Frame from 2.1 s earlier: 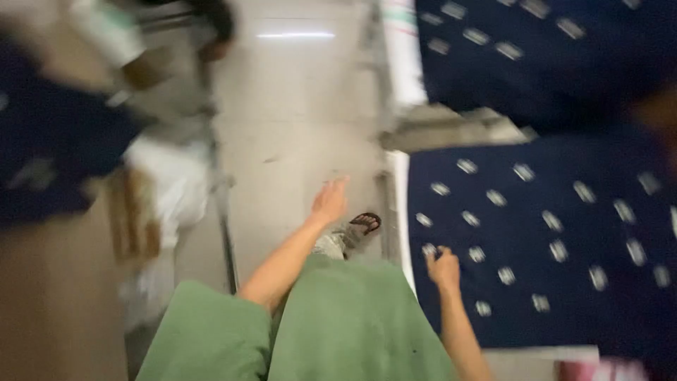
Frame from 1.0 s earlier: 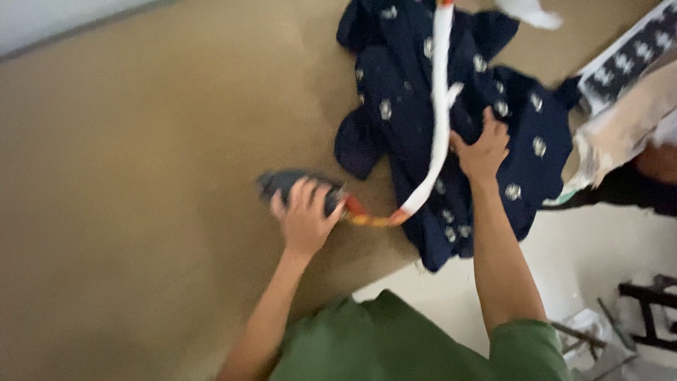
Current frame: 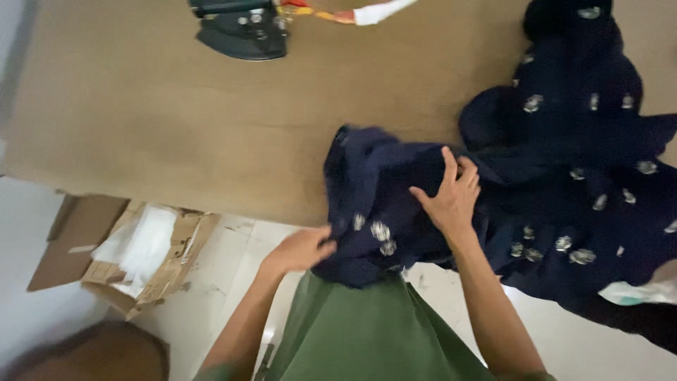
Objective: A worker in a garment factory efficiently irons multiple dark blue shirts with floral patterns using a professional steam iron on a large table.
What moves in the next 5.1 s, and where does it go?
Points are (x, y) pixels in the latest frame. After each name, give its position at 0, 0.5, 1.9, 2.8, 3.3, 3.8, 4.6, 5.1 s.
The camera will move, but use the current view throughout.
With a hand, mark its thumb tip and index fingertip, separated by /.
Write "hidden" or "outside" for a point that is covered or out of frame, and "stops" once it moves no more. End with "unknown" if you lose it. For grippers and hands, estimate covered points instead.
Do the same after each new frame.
black steam iron with hose: (241, 26) (241, 26) (241, 26) (241, 26) (241, 26) (241, 26) (241, 26) (256, 18)
navy shirt with white flowers: (391, 206) (380, 213) (161, 158) (160, 132) (159, 133) (160, 130) (144, 132) (144, 132)
left hand: (335, 245)/(328, 242) (354, 189)/(345, 173) (172, 103)/(145, 95) (145, 69)/(136, 84) (144, 67)/(135, 78) (137, 65)/(124, 74) (263, 91)/(252, 63) (265, 92)/(252, 60)
right hand: (414, 191)/(447, 150) (401, 204)/(414, 196) (433, 163)/(449, 167) (423, 122)/(436, 135) (435, 116)/(436, 116) (432, 107)/(434, 115) (405, 11)/(413, 10) outside

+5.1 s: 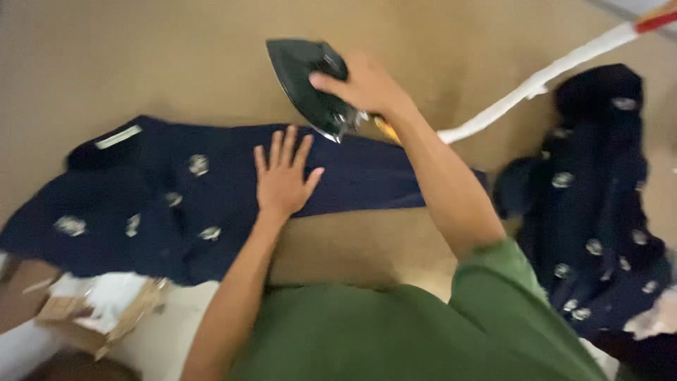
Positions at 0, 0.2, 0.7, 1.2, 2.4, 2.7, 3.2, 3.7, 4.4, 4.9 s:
black steam iron with hose: (312, 87) (430, 156) (463, 181) (431, 211) (237, 170) (189, 129) (400, 186) (482, 150) (478, 99) (478, 99)
navy shirt with white flowers: (169, 201) (169, 201) (169, 201) (169, 201) (169, 201) (169, 201) (176, 202) (356, 181) (448, 297) (515, 357)
left hand: (322, 170)/(308, 135) (323, 172)/(312, 138) (327, 167)/(315, 137) (302, 226)/(304, 204) (150, 117)/(146, 144) (77, 138)/(84, 146) (96, 203)/(83, 202) (361, 167)/(347, 143) (360, 358)/(354, 335) (192, 274)/(212, 258)
right hand: (313, 79)/(326, 74) (434, 145)/(458, 152) (466, 161)/(481, 176) (422, 224)/(434, 202) (200, 166)/(239, 160) (137, 117)/(179, 112) (384, 168)/(413, 182) (485, 123)/(502, 146) (558, 345)/(576, 334) unknown

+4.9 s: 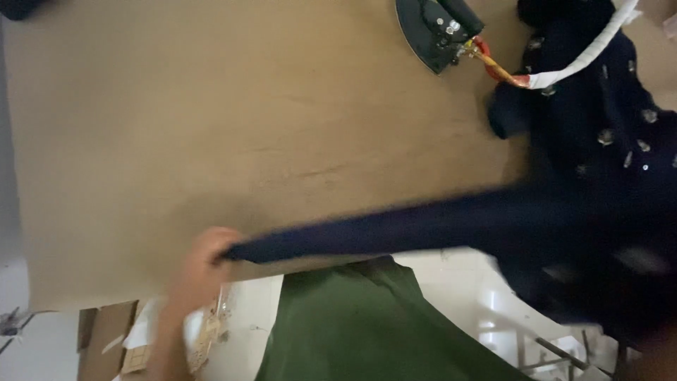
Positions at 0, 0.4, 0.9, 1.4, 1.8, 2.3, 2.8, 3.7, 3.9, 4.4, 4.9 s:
black steam iron with hose: (438, 30) (438, 30) (427, 11) (403, 123) (366, 168) (261, 235) (174, 243) (347, 109) (350, 83) (348, 42) (348, 42)
navy shirt with white flowers: (550, 238) (446, 172) (455, 150) (450, 173) (432, 178) (419, 172) (421, 168) (421, 168) (421, 168) (465, 164) (472, 185)
left hand: (237, 265)/(249, 247) (178, 222)/(179, 218) (166, 238)/(148, 258) (177, 229)/(175, 243) (183, 237)/(180, 228) (184, 254)/(159, 234) (60, 263)/(52, 255) (212, 219)/(190, 201) (211, 213)/(190, 197) (340, 149)/(327, 140) (287, 183)/(279, 183)

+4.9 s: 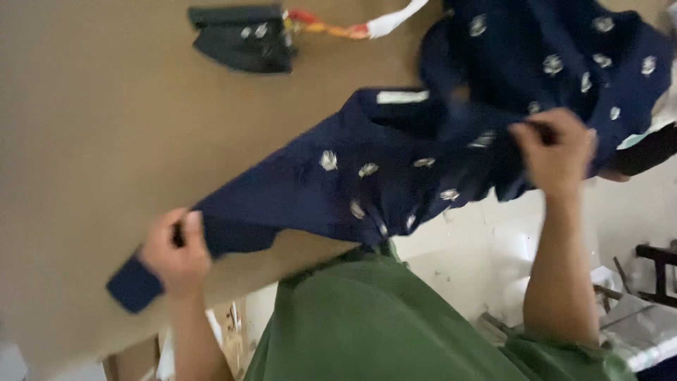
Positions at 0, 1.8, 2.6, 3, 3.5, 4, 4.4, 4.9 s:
navy shirt with white flowers: (397, 169) (231, 288) (269, 195) (257, 218) (261, 202) (246, 205) (248, 194) (233, 194)
left hand: (189, 221)/(185, 220) outside (58, 286)/(25, 290) outside (172, 306)/(175, 308) (169, 240)/(138, 227) (212, 160)/(201, 138) (175, 115)/(172, 100)
right hand: (505, 128)/(519, 124) (356, 271)/(346, 234) (411, 174)/(434, 137) (516, 78)/(524, 58) (409, 179)/(422, 180) (358, 147)/(373, 132) (248, 132)/(239, 124) (195, 62)/(190, 43)

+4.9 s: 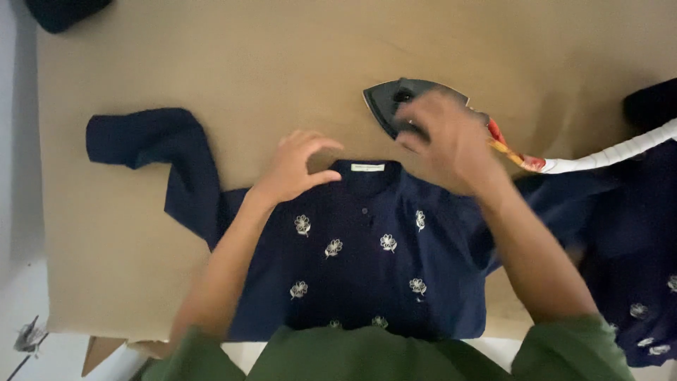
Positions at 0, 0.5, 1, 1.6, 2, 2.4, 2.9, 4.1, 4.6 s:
black steam iron with hose: (413, 108) (393, 162) (349, 166) (395, 258) (385, 245) (398, 252) (310, 261) (365, 301) (426, 341)
left hand: (346, 174)/(341, 146) (335, 165)/(326, 166) (334, 211)/(327, 211) (365, 209)/(360, 203) (368, 201)/(359, 192) (308, 177)/(294, 180) (298, 172)/(290, 164) (251, 322)/(240, 309) (490, 295)/(492, 270)
right hand: (398, 138)/(402, 115) (365, 160)/(394, 137) (305, 173)/(337, 156) (379, 293)/(410, 280) (353, 248)/(376, 239) (361, 270)/(394, 250) (266, 294)/(287, 269) (330, 330)/(351, 309) (402, 373)/(419, 357)

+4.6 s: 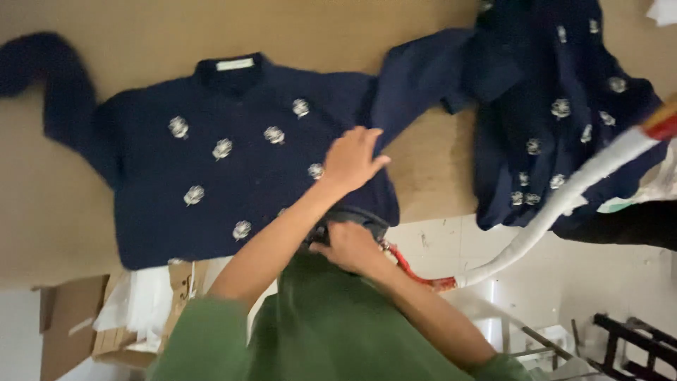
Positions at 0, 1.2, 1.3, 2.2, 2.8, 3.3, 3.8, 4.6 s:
black steam iron with hose: (347, 230) (308, 113) (303, 123) (431, 155) (436, 99) stops
navy shirt with white flowers: (249, 164) (249, 164) (249, 164) (249, 164) (262, 129) (232, 59) stops
left hand: (386, 158)/(380, 132) (315, 69)/(301, 72) (315, 71)/(302, 74) (176, 126)/(163, 125) (140, 0)/(133, 9) (145, 62)/(122, 15) (317, 118)/(324, 98) (328, 133)/(313, 116)
right hand: (311, 247)/(333, 237) (276, 110)/(301, 104) (275, 134)/(295, 127) (411, 143)/(434, 143) (340, 2)/(352, 4) (376, 47)/(386, 10) outside/(430, 2) (378, 138)/(391, 133)

